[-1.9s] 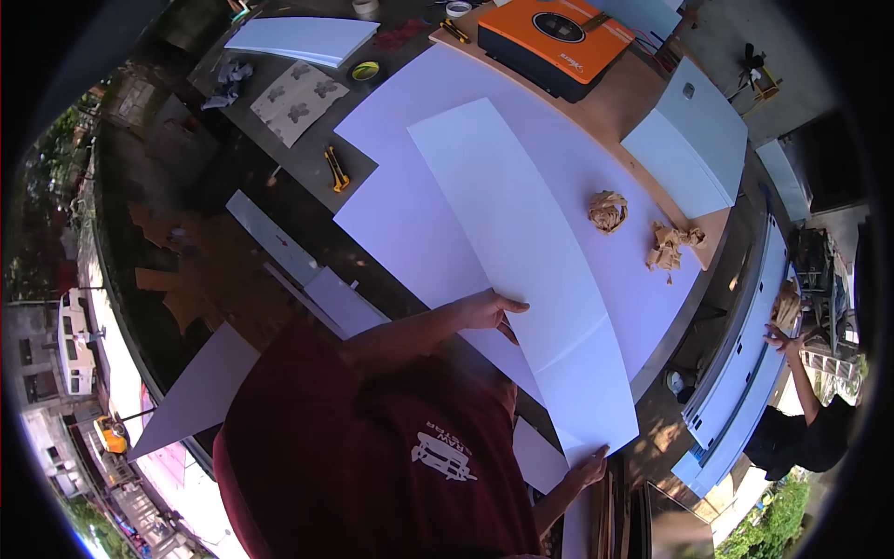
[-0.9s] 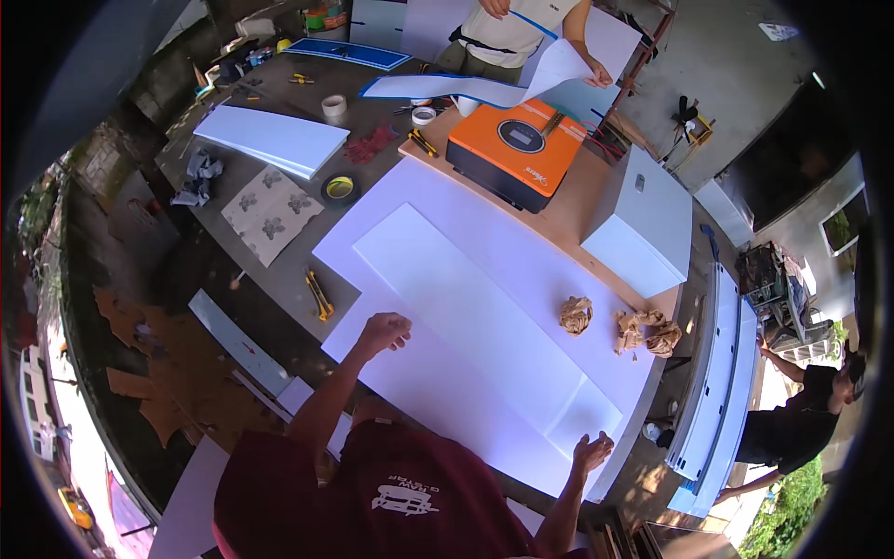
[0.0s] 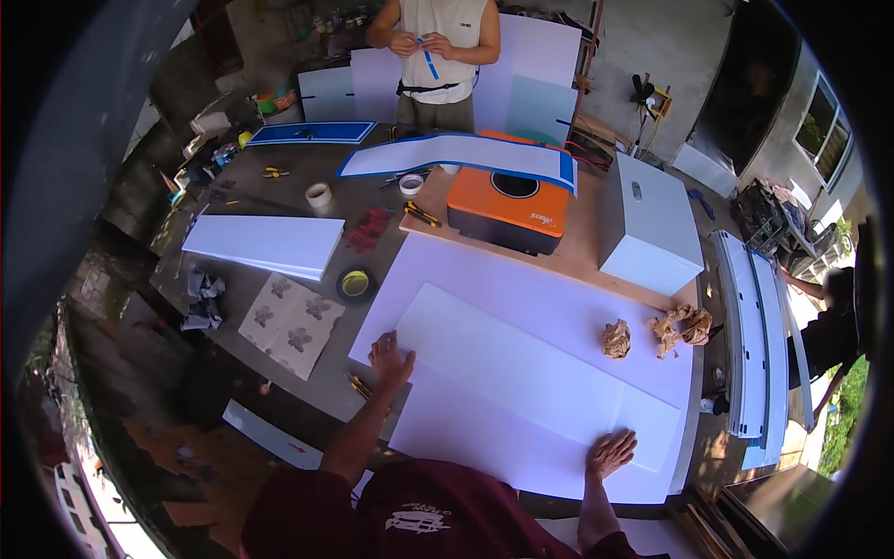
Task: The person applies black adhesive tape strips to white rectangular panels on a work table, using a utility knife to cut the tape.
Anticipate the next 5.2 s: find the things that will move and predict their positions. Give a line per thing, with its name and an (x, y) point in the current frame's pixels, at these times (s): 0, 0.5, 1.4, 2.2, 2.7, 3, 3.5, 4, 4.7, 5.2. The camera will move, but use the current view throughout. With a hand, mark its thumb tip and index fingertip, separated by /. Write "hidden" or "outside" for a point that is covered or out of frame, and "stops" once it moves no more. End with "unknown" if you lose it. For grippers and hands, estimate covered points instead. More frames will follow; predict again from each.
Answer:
black tape roll: (356, 284) (356, 284) (356, 284) (356, 284) (356, 284) (356, 284) (356, 284) (356, 284) (355, 281) (452, 366)
left hand: (412, 354)/(392, 330) (409, 355)/(389, 331) (405, 353)/(389, 329) (397, 351)/(388, 329) (363, 310)/(359, 286) (380, 312)/(377, 294) (405, 336)/(397, 325) (390, 321)/(384, 305) (365, 300)/(361, 289) (462, 390)/(457, 375)
right hand: (610, 434)/(630, 430) (610, 436)/(629, 431) (609, 435)/(631, 429) (609, 433)/(629, 429) (606, 434)/(623, 423) (552, 414)/(562, 400) (528, 410)/(542, 390) (527, 408)/(542, 389) (531, 404)/(545, 384) (481, 365)/(483, 354)

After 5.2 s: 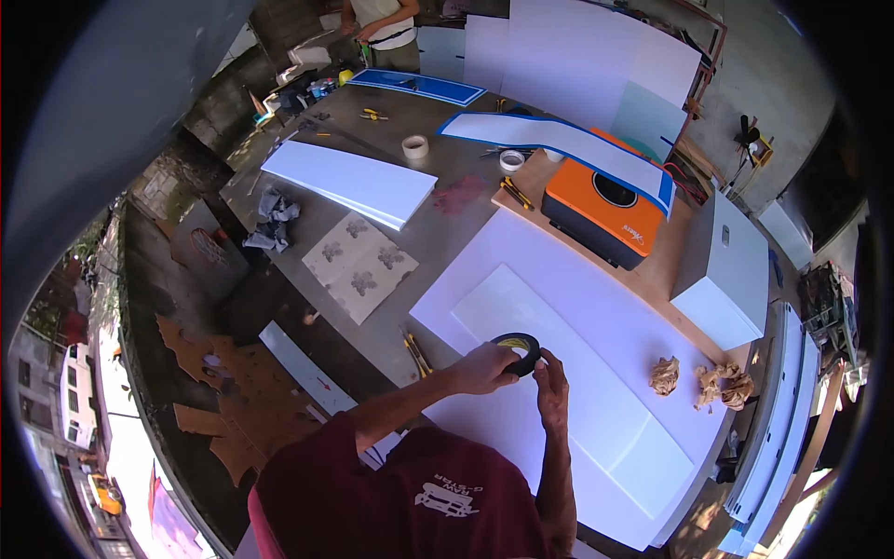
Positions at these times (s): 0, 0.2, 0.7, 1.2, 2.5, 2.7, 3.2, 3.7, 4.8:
black tape roll: (514, 354) (519, 378) (522, 412) (506, 429) (662, 449) (666, 447) stops
left hand: (515, 380)/(514, 364) (519, 403)/(519, 387) (522, 438)/(526, 421) (524, 441)/(530, 420) (682, 458)/(675, 452) (681, 455)/(674, 451) stops
right hand: (542, 362)/(545, 351) (551, 383)/(549, 373) (555, 420)/(557, 418) (551, 437)/(555, 437) (691, 471)/(692, 473) (692, 467)/(696, 473) (691, 469)/(696, 474) (692, 467)/(697, 473) (685, 464)/(697, 472)

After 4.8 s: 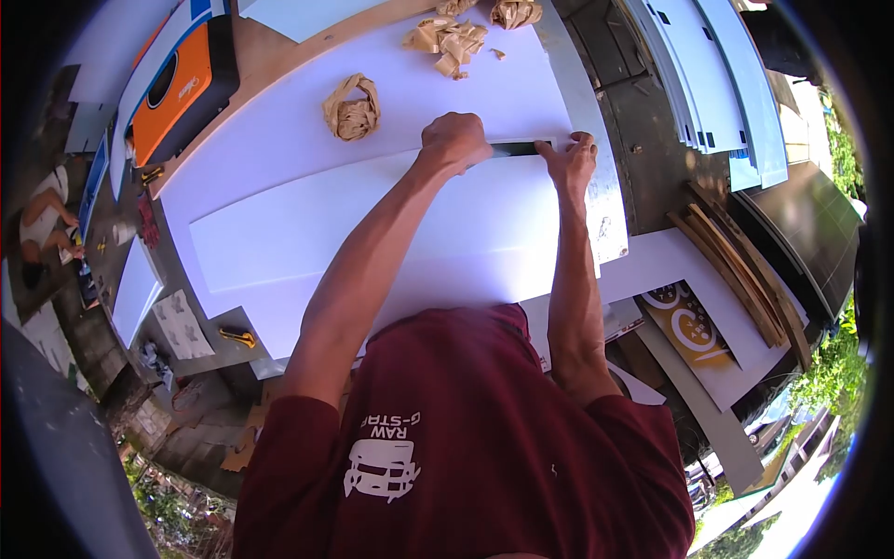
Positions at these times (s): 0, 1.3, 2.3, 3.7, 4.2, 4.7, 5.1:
black tape roll: (454, 157) hidden (441, 171) (466, 156) (463, 175) (453, 217) (448, 256)
yellow and black utility knife: (237, 335) (229, 336) (533, 275) (545, 187) (541, 225) (557, 231) (557, 268)
left hand: (480, 152)/(471, 158) (493, 168)/(485, 157) (486, 157)/(482, 158) (494, 146)/(485, 154) (486, 167)/(479, 174) (479, 211)/(472, 213) (481, 258)/(476, 252)
right hand: (536, 144)/(575, 136) (243, 342)/(232, 335) (532, 291)/(530, 289) (547, 207)/(559, 181) (543, 250)/(555, 221) (543, 211)/(535, 216) (538, 256)/(537, 252)

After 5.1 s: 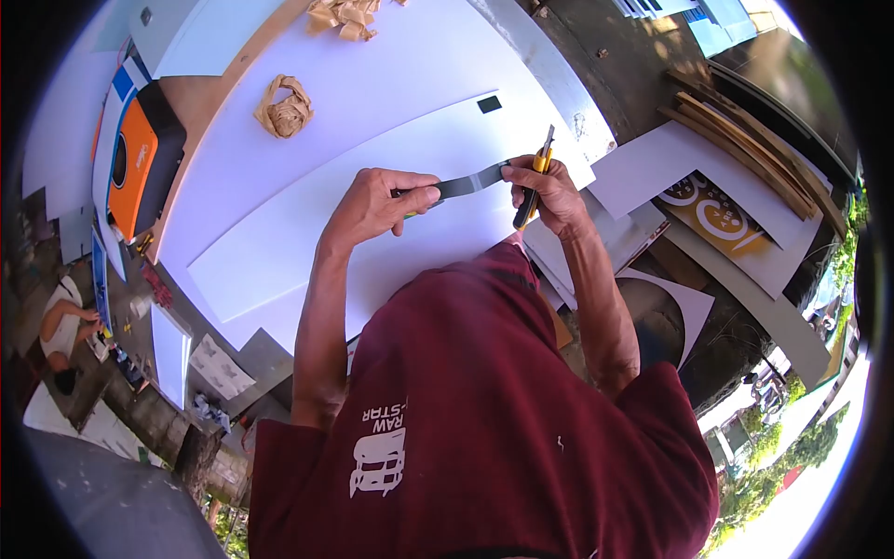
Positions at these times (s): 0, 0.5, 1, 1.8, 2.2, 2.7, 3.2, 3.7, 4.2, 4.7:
black tape roll: (408, 201) (452, 236) (419, 211) (421, 214) (420, 216) (421, 217) (421, 219) (418, 220) (414, 229) (360, 286)
yellow and black utility knife: (535, 177) (555, 225) (552, 190) (541, 176) (540, 179) (544, 181) (526, 212) (548, 233) (539, 212) (460, 250)
left hand: (437, 189)/(436, 187) (477, 240)/(468, 229) (468, 199)/(458, 202) (469, 206)/(460, 203) (470, 209)/(460, 203) (473, 210)/(462, 203) (473, 209)/(462, 202) (470, 210)/(464, 203) (455, 212)/(444, 203) (385, 266)/(382, 261)
right hand: (505, 170)/(505, 167) (532, 218)/(538, 215) (527, 190)/(536, 188) (524, 189)/(534, 182) (520, 188)/(548, 176) (520, 184)/(550, 178) (522, 217)/(535, 215) (534, 224)/(548, 225) (514, 187)/(516, 192) (430, 243)/(433, 241)

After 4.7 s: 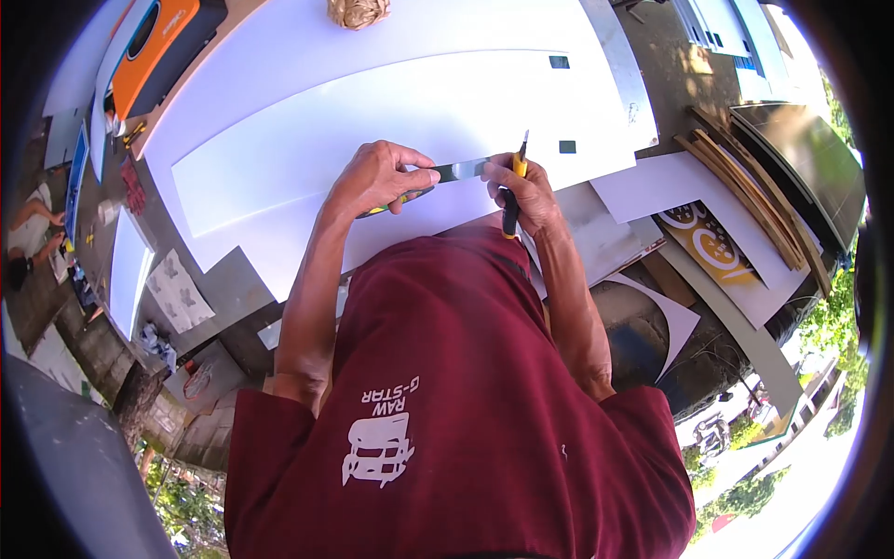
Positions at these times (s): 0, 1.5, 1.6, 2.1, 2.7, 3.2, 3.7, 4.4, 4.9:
black tape roll: (393, 196) (315, 185) (315, 184) (315, 185) (315, 187) (312, 191) (316, 188) (299, 198) (298, 135)
yellow and black utility knife: (515, 183) (426, 156) (425, 155) (423, 155) (417, 154) (411, 191) (418, 211) (380, 193) (396, 111)
left hand: (435, 175)/(427, 173) (348, 176)/(344, 175) (348, 176)/(344, 175) (347, 174)/(344, 177) (344, 177)/(342, 178) (345, 177)/(343, 179) (342, 177)/(342, 179) (316, 194)/(318, 187) (323, 114)/(322, 116)
right hand: (486, 166)/(486, 167) (406, 162)/(424, 163) (404, 162)/(423, 164) (404, 162)/(423, 160) (398, 167)/(427, 166) (398, 187)/(418, 188) (407, 213)/(424, 214) (349, 182)/(358, 178) (366, 101)/(373, 102)

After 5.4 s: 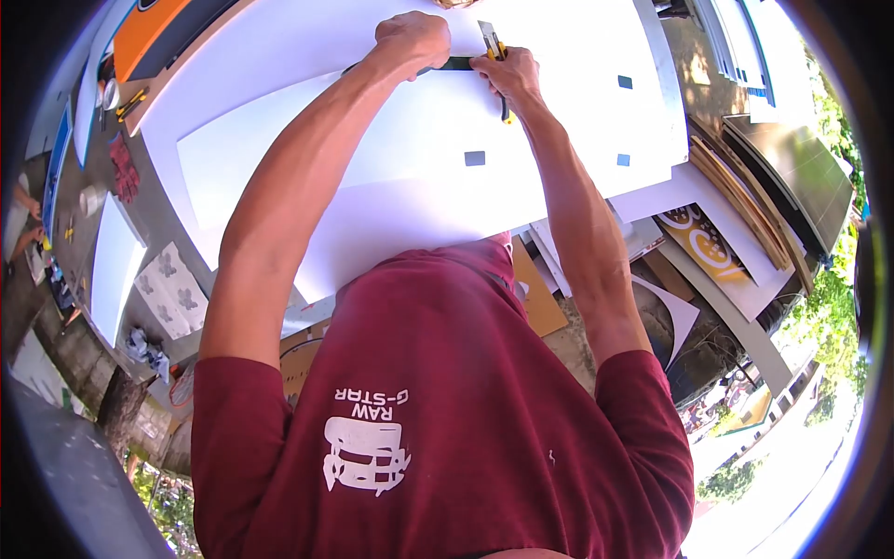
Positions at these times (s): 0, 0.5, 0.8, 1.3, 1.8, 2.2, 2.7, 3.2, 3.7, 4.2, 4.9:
black tape roll: (384, 67) (385, 64) (386, 65) (386, 67) (389, 66) (388, 67) (378, 84) (313, 206) (294, 217) (257, 263) (240, 205)
yellow and black utility knife: (497, 63) (494, 62) (493, 61) (489, 59) (488, 75) (473, 85) (497, 93) (477, 67) (378, 189) (351, 236) (340, 178)
left hand: (429, 57)/(422, 55) (431, 54)/(425, 57) (433, 60)/(422, 57) (427, 52)/(426, 59) (430, 53)/(428, 59) (431, 58)/(423, 57) (420, 64)/(408, 64) (321, 181)/(320, 172) (329, 209)/(327, 200) (273, 247)/(278, 241) (264, 193)/(262, 198)
right hand: (471, 63)/(484, 70) (468, 63)/(485, 67) (468, 63)/(486, 66) (461, 65)/(488, 67) (465, 69)/(488, 72) (462, 82)/(475, 93) (479, 82)/(488, 96) (446, 70)/(463, 79) (347, 195)/(357, 199) (323, 229)/(334, 232) (319, 185)/(333, 184)

